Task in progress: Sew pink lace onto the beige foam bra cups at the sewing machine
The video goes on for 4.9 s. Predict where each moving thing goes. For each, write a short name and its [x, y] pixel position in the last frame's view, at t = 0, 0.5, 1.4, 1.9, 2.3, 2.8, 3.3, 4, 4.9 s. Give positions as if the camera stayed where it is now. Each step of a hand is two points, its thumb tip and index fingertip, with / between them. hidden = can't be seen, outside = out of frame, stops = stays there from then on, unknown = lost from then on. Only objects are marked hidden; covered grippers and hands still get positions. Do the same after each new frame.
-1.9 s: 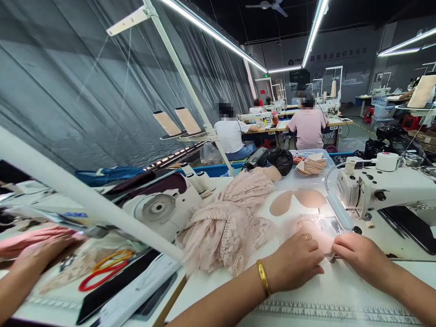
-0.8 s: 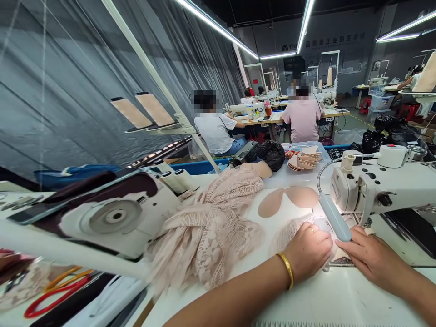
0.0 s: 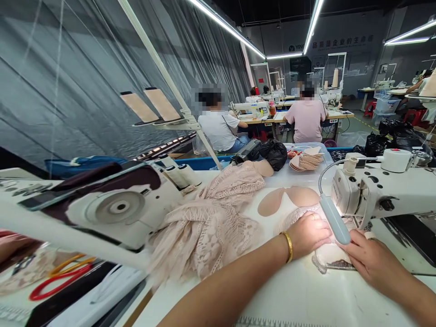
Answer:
beige foam bra cup with pink lace: [307, 219] [304, 215] [332, 313] [331, 288] [328, 284] [345, 294] [357, 287] [356, 283] [345, 262]
left hand: [330, 241]/[328, 239] [321, 225]/[324, 225] [322, 315]/[330, 276] [309, 269]/[317, 259] [321, 271]/[325, 258] [325, 297]/[321, 301] [337, 286]/[336, 291] [336, 287]/[338, 292] [318, 257]/[320, 259]
right hand: [351, 251]/[340, 253] [349, 249]/[341, 253] [358, 284]/[340, 252] [347, 295]/[349, 252] [345, 302]/[351, 256] [346, 253]/[339, 261] [351, 246]/[341, 252] [352, 244]/[338, 246] unknown

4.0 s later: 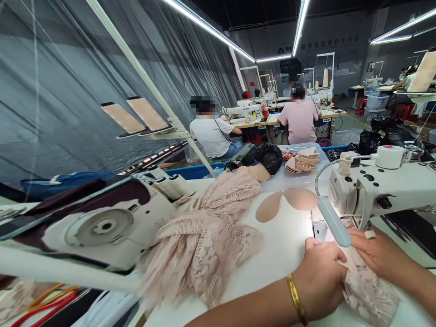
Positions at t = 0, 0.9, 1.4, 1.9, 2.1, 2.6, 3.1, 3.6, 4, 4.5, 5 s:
beige foam bra cup with pink lace: [361, 283] [347, 262] [342, 248] [337, 245] [333, 241] [335, 251] [337, 249] [335, 246] [336, 247] [337, 246] [335, 241]
left hand: [341, 289]/[343, 294] [321, 259]/[323, 262] [318, 246]/[325, 246] [322, 249]/[327, 245] [335, 261]/[330, 244] [323, 266]/[333, 257] [318, 245]/[331, 250] [315, 243]/[328, 246] [318, 242]/[327, 244] stops

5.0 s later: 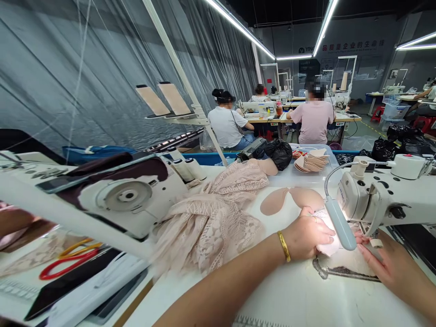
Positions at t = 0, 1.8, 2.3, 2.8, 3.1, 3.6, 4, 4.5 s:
beige foam bra cup with pink lace: [337, 244] [324, 213] stops
pink lace piece: hidden hidden hidden [279, 326] outside [323, 325] outside [316, 304]
left hand: [320, 244]/[325, 248] [290, 275]/[290, 249] [275, 315]/[281, 289] outside/[249, 326] outside/[294, 312] [320, 293]/[306, 286] outside/[317, 284] [282, 210]/[280, 199]

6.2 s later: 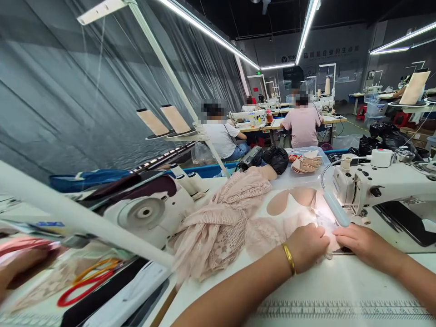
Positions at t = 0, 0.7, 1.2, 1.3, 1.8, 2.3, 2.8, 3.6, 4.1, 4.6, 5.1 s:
pink lace piece: [307, 227] [307, 232] [308, 226] [308, 224] [309, 219] [309, 214] [312, 243] [331, 280] [332, 275] [333, 270] [343, 281]
beige foam bra cup: [327, 238] [333, 241] [335, 237] [335, 237] [332, 235] [328, 224] [317, 245] [343, 290] [343, 286] [343, 280] [345, 256]
left hand: [323, 249]/[320, 250] [332, 247]/[329, 249] [334, 247]/[330, 247] [334, 245]/[329, 245] [333, 236]/[329, 237] [332, 230]/[330, 228] [349, 314]/[340, 278] [323, 260]/[330, 258] [325, 255]/[330, 255] [334, 256]/[334, 250] [335, 287]/[335, 288]
right hand: [346, 240]/[337, 246] [353, 248]/[339, 252] [353, 246]/[338, 245] [351, 243]/[339, 244] [351, 235]/[343, 239] [350, 233]/[346, 240] [331, 239]/[327, 224] [355, 283]/[352, 246] [355, 283]/[349, 248] [355, 281]/[349, 245] [353, 244]/[347, 254]

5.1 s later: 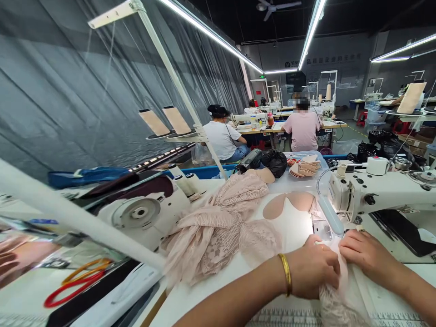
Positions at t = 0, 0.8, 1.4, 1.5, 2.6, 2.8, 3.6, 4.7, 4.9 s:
pink lace piece: [337, 291] [335, 284] [333, 283] [333, 281] [338, 259] [339, 259] [337, 244] [329, 235] [329, 234]
beige foam bra cup: [340, 265] [334, 258] [331, 255] [331, 252] [329, 241] [330, 241] [330, 236] [337, 251] [336, 245]
left hand: [328, 297]/[328, 298] [326, 273]/[325, 274] [322, 268]/[322, 268] [321, 266]/[321, 266] [316, 244]/[318, 249] [317, 241]/[319, 249] unknown
right hand: [348, 252]/[343, 262] [348, 242]/[332, 239] [349, 243]/[333, 238] [350, 243]/[334, 237] [351, 257]/[336, 255] [353, 252]/[338, 251] [354, 237]/[344, 230] [353, 242]/[342, 245] [356, 240]/[338, 236]

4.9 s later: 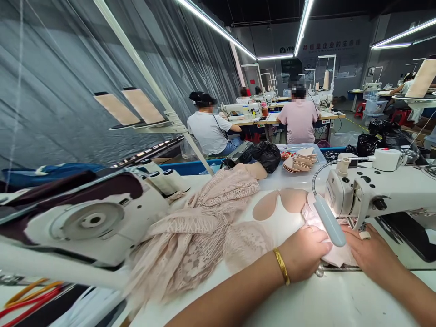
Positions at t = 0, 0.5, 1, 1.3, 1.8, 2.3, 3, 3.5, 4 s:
beige foam bra cup with pink lace: hidden hidden hidden hidden hidden hidden [311, 199] [316, 185] [290, 172]
pink lace piece: [327, 236] [325, 231] [325, 231] [324, 230] [324, 231] [321, 229] [320, 221] [317, 214] [299, 190]
beige foam bra cup: [334, 249] [335, 248] [336, 248] [335, 247] [335, 248] [324, 234] [322, 224] [320, 218] [299, 198]
left hand: [320, 257]/[327, 255] [321, 247]/[325, 251] [320, 249]/[323, 252] [320, 248]/[323, 250] [322, 251]/[325, 251] [337, 277]/[330, 271] [327, 246]/[324, 246] [320, 196]/[326, 185] [287, 157]/[289, 164]
right hand: [356, 242]/[337, 238] [352, 244]/[331, 233] [354, 244]/[335, 234] [352, 241]/[350, 246] [350, 241]/[344, 233] [354, 262]/[345, 268] [348, 247]/[338, 248] stops

